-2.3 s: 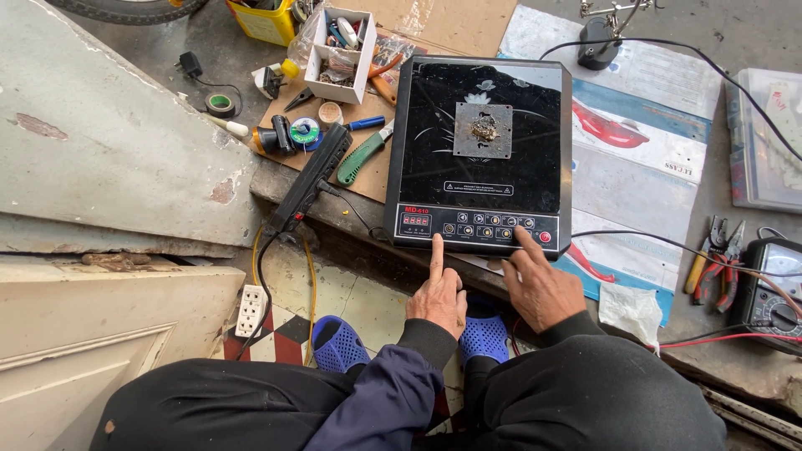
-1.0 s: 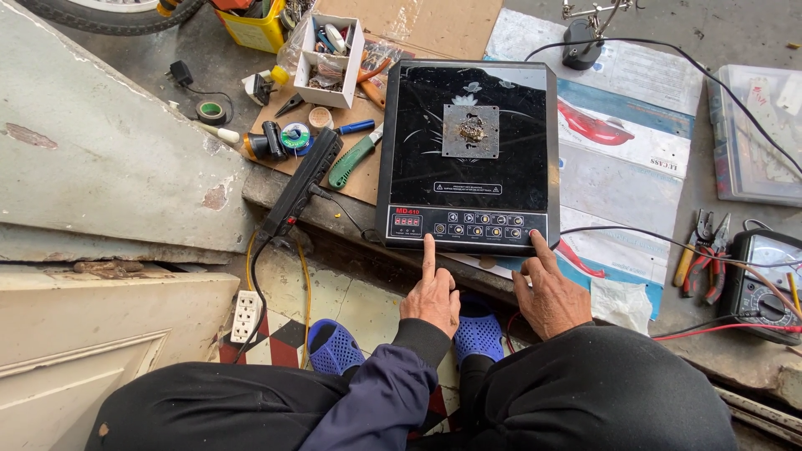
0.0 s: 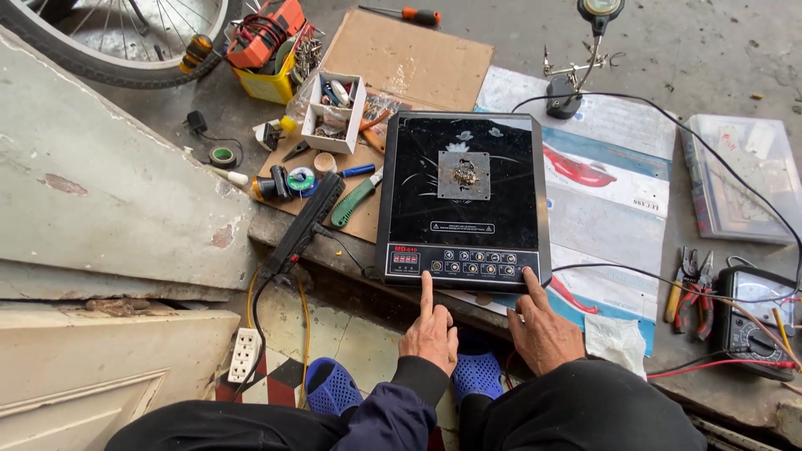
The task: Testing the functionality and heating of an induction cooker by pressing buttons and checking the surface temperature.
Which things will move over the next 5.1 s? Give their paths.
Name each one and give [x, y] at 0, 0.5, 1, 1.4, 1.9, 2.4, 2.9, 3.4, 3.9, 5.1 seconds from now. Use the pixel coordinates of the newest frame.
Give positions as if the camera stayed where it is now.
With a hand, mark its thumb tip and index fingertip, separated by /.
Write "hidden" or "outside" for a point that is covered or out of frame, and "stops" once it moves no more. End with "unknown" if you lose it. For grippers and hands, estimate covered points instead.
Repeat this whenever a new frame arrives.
right hand: [507, 316]/[524, 317] [505, 286]/[513, 282] [460, 227]/[463, 200] [457, 226]/[462, 198] [456, 229]/[462, 203] [445, 212]/[451, 183] [438, 205]/[450, 169] [436, 204]/[449, 169] [448, 201]/[455, 166] [525, 299]/[528, 272]

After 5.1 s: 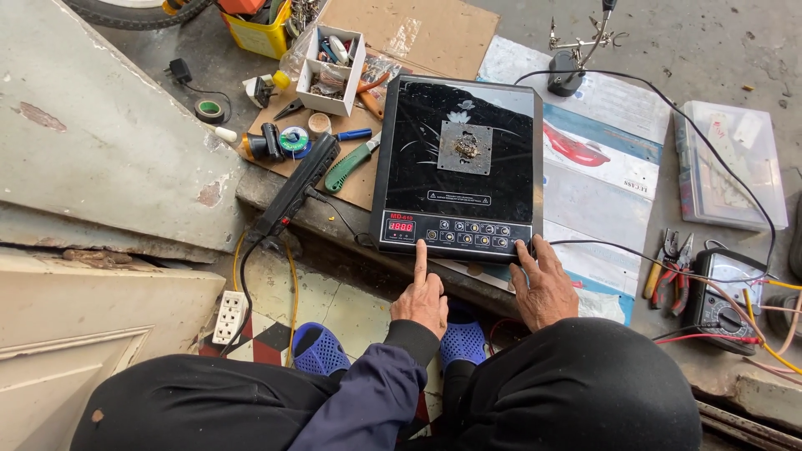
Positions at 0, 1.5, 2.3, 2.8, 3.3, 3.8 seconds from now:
right hand: [514, 269]/[518, 243] [454, 259]/[449, 253] [454, 260]/[446, 249] stops

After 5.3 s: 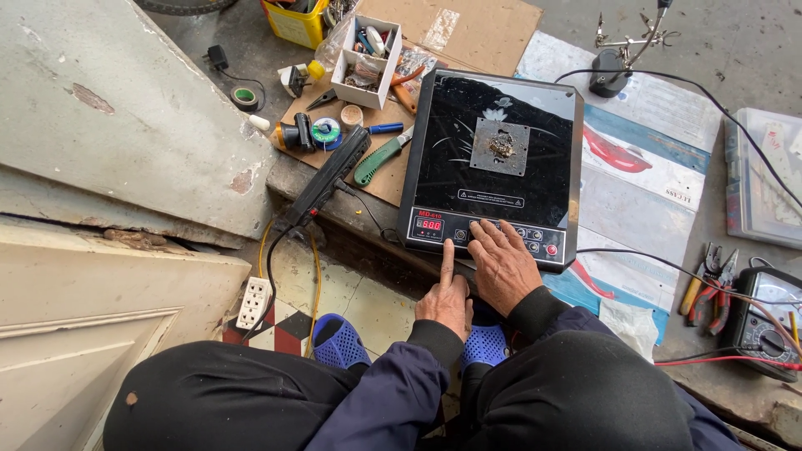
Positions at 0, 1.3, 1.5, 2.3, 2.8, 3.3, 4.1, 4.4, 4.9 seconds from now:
right hand: [484, 269]/[474, 251] [497, 281]/[487, 267] [494, 258]/[490, 237] [469, 193]/[476, 155] [467, 195]/[477, 158] [468, 194]/[477, 158] [467, 195]/[476, 159] [467, 194]/[476, 158] [481, 164]/[492, 131]

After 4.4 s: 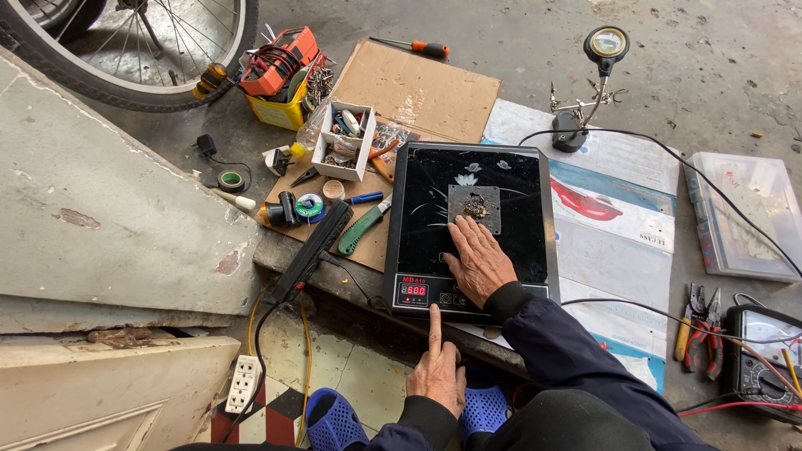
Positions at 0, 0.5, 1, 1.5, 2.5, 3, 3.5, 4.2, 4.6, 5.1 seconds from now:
right hand: [445, 258]/[450, 223] [455, 228]/[462, 196] [455, 230]/[461, 198] [453, 229]/[459, 197] [533, 296]/[547, 265] [526, 328]/[541, 298] [526, 333]/[544, 303] [530, 338]/[544, 305] stops

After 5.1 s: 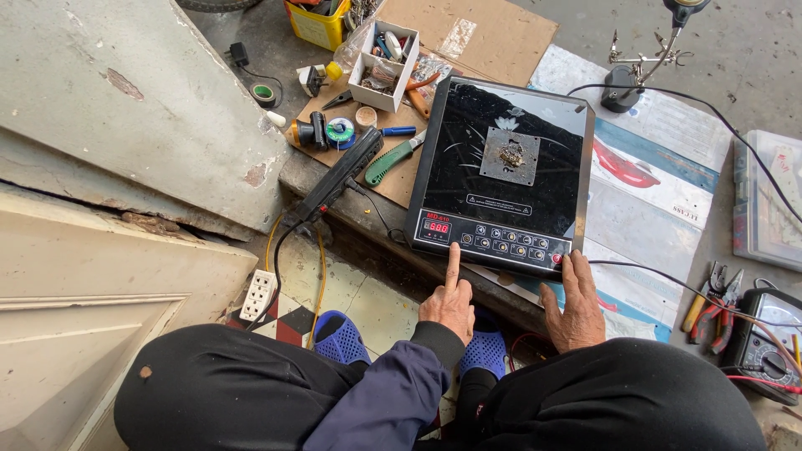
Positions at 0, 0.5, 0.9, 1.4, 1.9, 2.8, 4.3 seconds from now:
left hand: [470, 309]/[465, 305] [469, 309]/[465, 305] [469, 309]/[465, 305] [469, 310]/[465, 306] [476, 304]/[470, 300] [476, 296]/[470, 281] [479, 306]/[472, 291]

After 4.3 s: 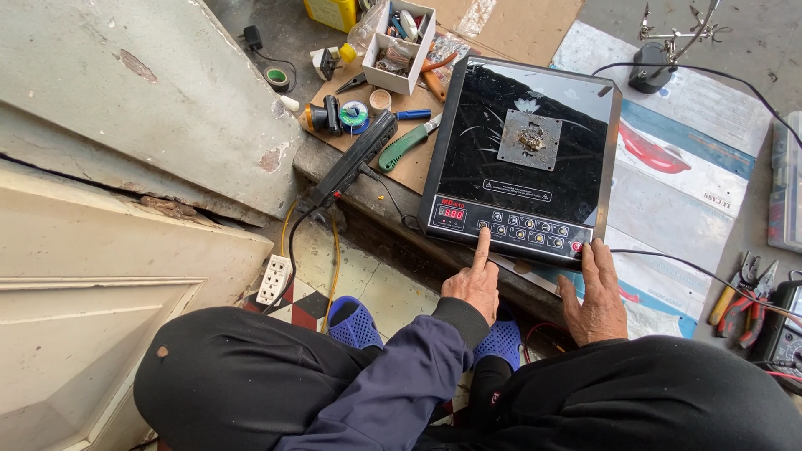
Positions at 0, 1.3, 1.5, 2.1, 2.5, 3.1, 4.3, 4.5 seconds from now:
black induction cooker: [524, 162] [524, 162] [524, 162] [522, 162] [524, 163] [524, 171] [517, 185] [517, 185]
left hand: [494, 296]/[487, 280] [494, 297]/[487, 283] [494, 298]/[487, 284] [441, 228]/[437, 219] [427, 209]/[417, 210] [429, 229]/[423, 230] [438, 261]/[431, 260] [438, 263]/[429, 261]
right hand: [562, 281]/[585, 247] [563, 281]/[585, 246] [563, 281]/[585, 246] [570, 277]/[589, 246] [596, 233]/[610, 222] [610, 228]/[616, 222] [599, 247]/[619, 237] [599, 261]/[621, 250]

